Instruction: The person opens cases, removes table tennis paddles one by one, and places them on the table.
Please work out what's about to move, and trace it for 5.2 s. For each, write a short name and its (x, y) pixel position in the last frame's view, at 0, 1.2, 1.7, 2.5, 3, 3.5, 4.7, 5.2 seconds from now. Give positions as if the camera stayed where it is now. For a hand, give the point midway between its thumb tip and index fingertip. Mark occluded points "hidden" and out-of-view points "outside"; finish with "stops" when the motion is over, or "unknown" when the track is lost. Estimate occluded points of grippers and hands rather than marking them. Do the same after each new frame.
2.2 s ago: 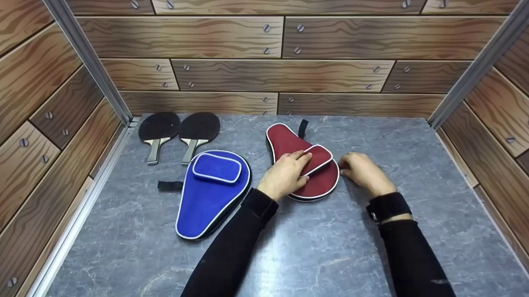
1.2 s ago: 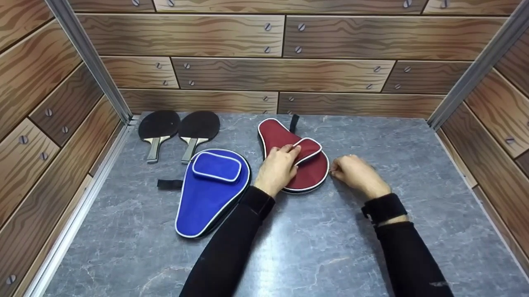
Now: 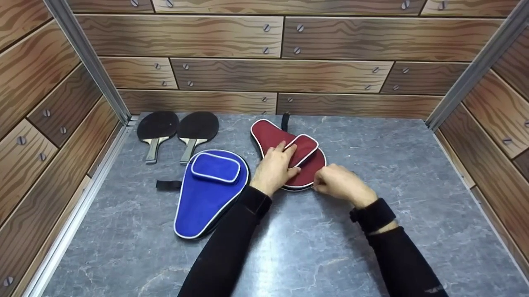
red paddle case: (291, 155) (308, 165) (307, 165) (306, 162) (303, 156) (301, 153) (302, 152) (306, 156)
left hand: (304, 161) (321, 174) (301, 169) (300, 165) (297, 161) (294, 159) (296, 161) (304, 168)
right hand: (326, 192) (361, 174) (360, 173) (359, 171) (353, 172) (346, 175) (329, 180) (345, 175)

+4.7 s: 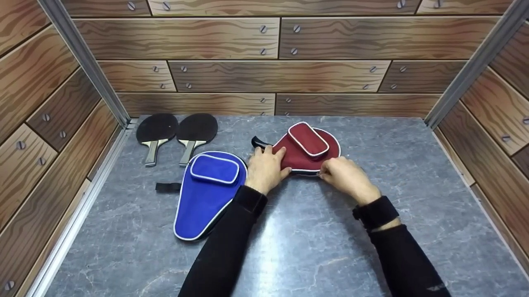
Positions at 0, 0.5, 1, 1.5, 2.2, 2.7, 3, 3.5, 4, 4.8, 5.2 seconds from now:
red paddle case: (301, 153) (305, 156) (308, 166) (302, 170) (299, 173) (297, 169) (296, 164) (292, 157) (286, 151) (282, 146) (282, 147)
left hand: (295, 162) (303, 168) (311, 182) (319, 188) (318, 181) (317, 174) (316, 169) (312, 162) (306, 155) (302, 150) (302, 151)
right hand: (328, 180) (344, 175) (350, 173) (341, 172) (337, 172) (335, 173) (334, 174) (331, 175) (330, 176) (326, 182) (333, 177)

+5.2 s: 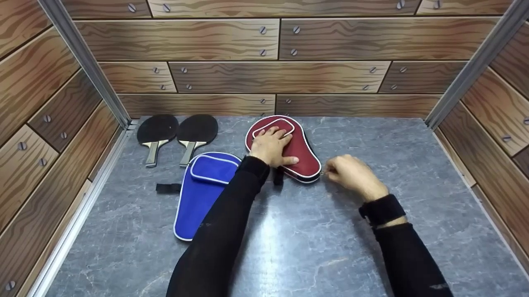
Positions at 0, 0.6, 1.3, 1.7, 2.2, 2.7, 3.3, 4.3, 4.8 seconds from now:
red paddle case: (282, 148) (282, 153) (282, 151) (282, 149) (283, 149) (283, 151) (291, 163) (294, 175) (294, 174)
left hand: (302, 152) (300, 163) (301, 159) (301, 157) unknown
right hand: (333, 178) (340, 171) (341, 170) (338, 172) (329, 176) (328, 175) (335, 164) (336, 166) (332, 171)

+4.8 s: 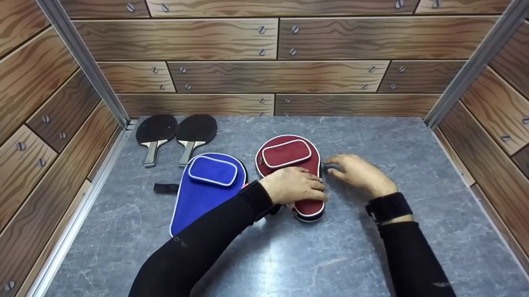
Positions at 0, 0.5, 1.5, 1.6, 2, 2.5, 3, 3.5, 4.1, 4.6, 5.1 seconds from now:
red paddle case: (293, 173) (295, 171) (290, 169) (288, 169) (282, 171) (275, 172) (272, 172) stops
left hand: (317, 205) (319, 197) (302, 192) (298, 191) (282, 183) (268, 179) (258, 182) (257, 189) stops
right hand: (331, 170) (329, 175) (329, 176) (329, 176) (330, 175) (331, 176) (332, 176) (327, 172) (307, 190) (307, 199) (309, 185)

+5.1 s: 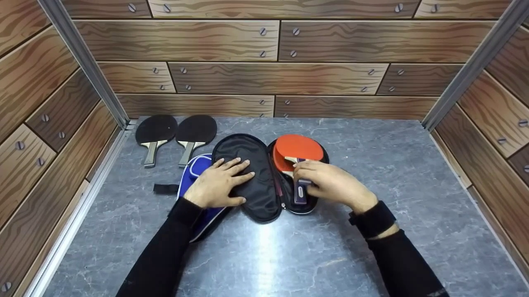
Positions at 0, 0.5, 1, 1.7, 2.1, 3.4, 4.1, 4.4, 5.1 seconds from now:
red table tennis paddle: (300, 152) (304, 143) (312, 131) (346, 122) (369, 122) (391, 130) (401, 133) (404, 134) (407, 138)
right hand: (309, 186) (314, 163) (333, 149) (373, 135) (393, 135) (416, 143) (424, 151) (424, 155) (423, 161)

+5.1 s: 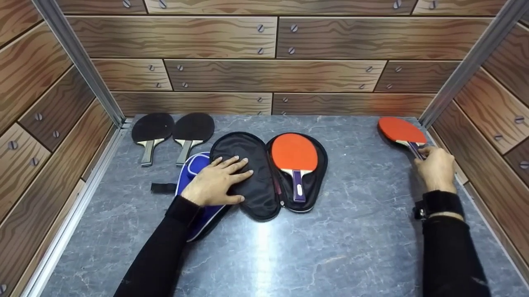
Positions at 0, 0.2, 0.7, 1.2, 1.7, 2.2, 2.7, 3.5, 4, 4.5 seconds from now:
right hand: (421, 158) (420, 158) (421, 163) (420, 161) (397, 148) (369, 147) (344, 156) (314, 180) (308, 194) (302, 200)

